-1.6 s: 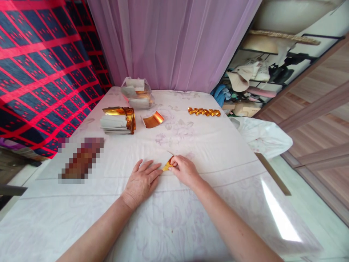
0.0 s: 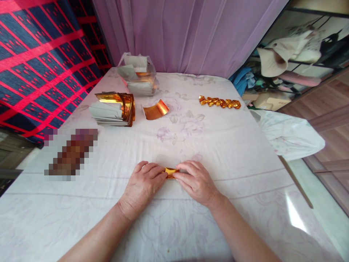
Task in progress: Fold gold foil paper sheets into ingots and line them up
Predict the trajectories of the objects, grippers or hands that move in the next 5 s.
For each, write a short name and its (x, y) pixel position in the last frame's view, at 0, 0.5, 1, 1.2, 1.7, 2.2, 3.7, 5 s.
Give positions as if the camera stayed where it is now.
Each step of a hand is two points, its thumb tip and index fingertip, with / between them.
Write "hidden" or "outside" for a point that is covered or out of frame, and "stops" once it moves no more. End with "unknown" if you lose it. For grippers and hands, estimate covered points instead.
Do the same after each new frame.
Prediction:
left hand: (165, 176)/(168, 174) (162, 189)/(169, 182) stops

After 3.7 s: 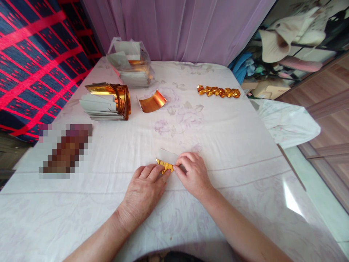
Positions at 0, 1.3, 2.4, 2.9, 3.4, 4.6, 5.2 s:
left hand: (164, 180)/(170, 171) (164, 180)/(170, 172) (160, 182)/(166, 173) (158, 181)/(163, 178) (157, 180)/(166, 173) (157, 179)/(168, 174) (161, 179)/(169, 173)
right hand: (176, 165)/(176, 167) (180, 165)/(176, 167) (173, 168)/(171, 170) (170, 171)/(169, 170) (170, 171)/(170, 169) (177, 166)/(176, 169) (184, 169)/(176, 170)

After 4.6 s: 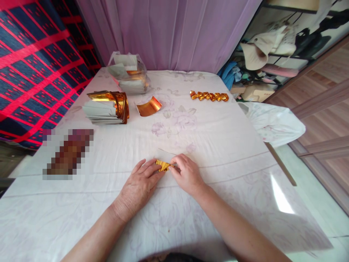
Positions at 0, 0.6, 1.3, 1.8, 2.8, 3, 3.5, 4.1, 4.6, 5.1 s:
left hand: (155, 178)/(165, 172) (158, 177)/(166, 171) (153, 172)/(161, 166) (158, 171)/(162, 163) (158, 169)/(160, 170) (158, 168)/(158, 170) (158, 166)/(155, 169) (158, 167)/(155, 171) (157, 168)/(153, 172) (157, 167)/(162, 164)
right hand: (173, 165)/(172, 167) (179, 167)/(173, 168) (169, 175)/(167, 168) (167, 170)/(167, 168) (172, 168)/(170, 169) (174, 165)/(173, 169) stops

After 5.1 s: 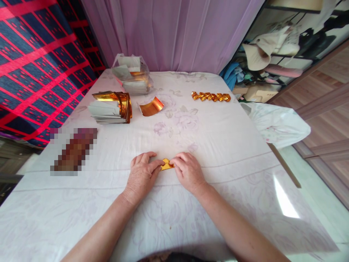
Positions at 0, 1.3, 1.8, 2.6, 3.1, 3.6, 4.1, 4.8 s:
left hand: (159, 165)/(164, 163) (158, 166)/(165, 159) (159, 166)/(166, 160) (157, 165)/(162, 163) (155, 168)/(164, 160) (150, 173)/(159, 169) (157, 176)/(156, 170) (163, 167)/(163, 170)
right hand: (175, 164)/(169, 165) (175, 165)/(167, 161) (184, 174)/(177, 169) (168, 167)/(169, 167) (173, 166)/(170, 167) (172, 166)/(169, 167) (172, 166)/(169, 165) (184, 160)/(180, 158)

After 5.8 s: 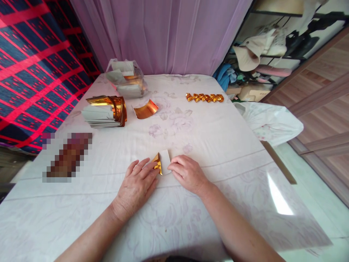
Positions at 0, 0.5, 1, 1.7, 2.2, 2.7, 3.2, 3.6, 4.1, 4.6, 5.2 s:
left hand: (155, 178)/(160, 171) (156, 182)/(161, 174) (157, 184)/(162, 174) stops
right hand: (174, 168)/(168, 172) (168, 170)/(165, 172) (167, 167)/(166, 169) (165, 166)/(165, 168) stops

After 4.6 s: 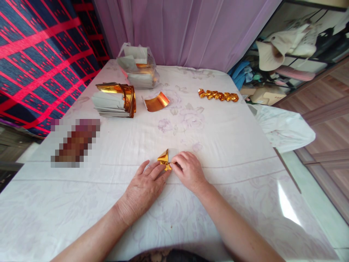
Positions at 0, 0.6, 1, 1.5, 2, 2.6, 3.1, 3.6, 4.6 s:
left hand: (163, 181)/(171, 171) (163, 180)/(170, 171) (163, 181)/(170, 173) (163, 180)/(170, 172) (163, 179)/(169, 173) (159, 171)/(163, 167) (162, 168)/(165, 165) (165, 174)/(168, 170) (162, 176)/(172, 166)
right hand: (172, 162)/(172, 166) (171, 163)/(172, 164) (175, 160)/(174, 164) (172, 163)/(173, 161) (180, 160)/(173, 162) (189, 162)/(178, 157) (179, 164)/(174, 166) (174, 166)/(173, 165) (179, 161)/(176, 163)

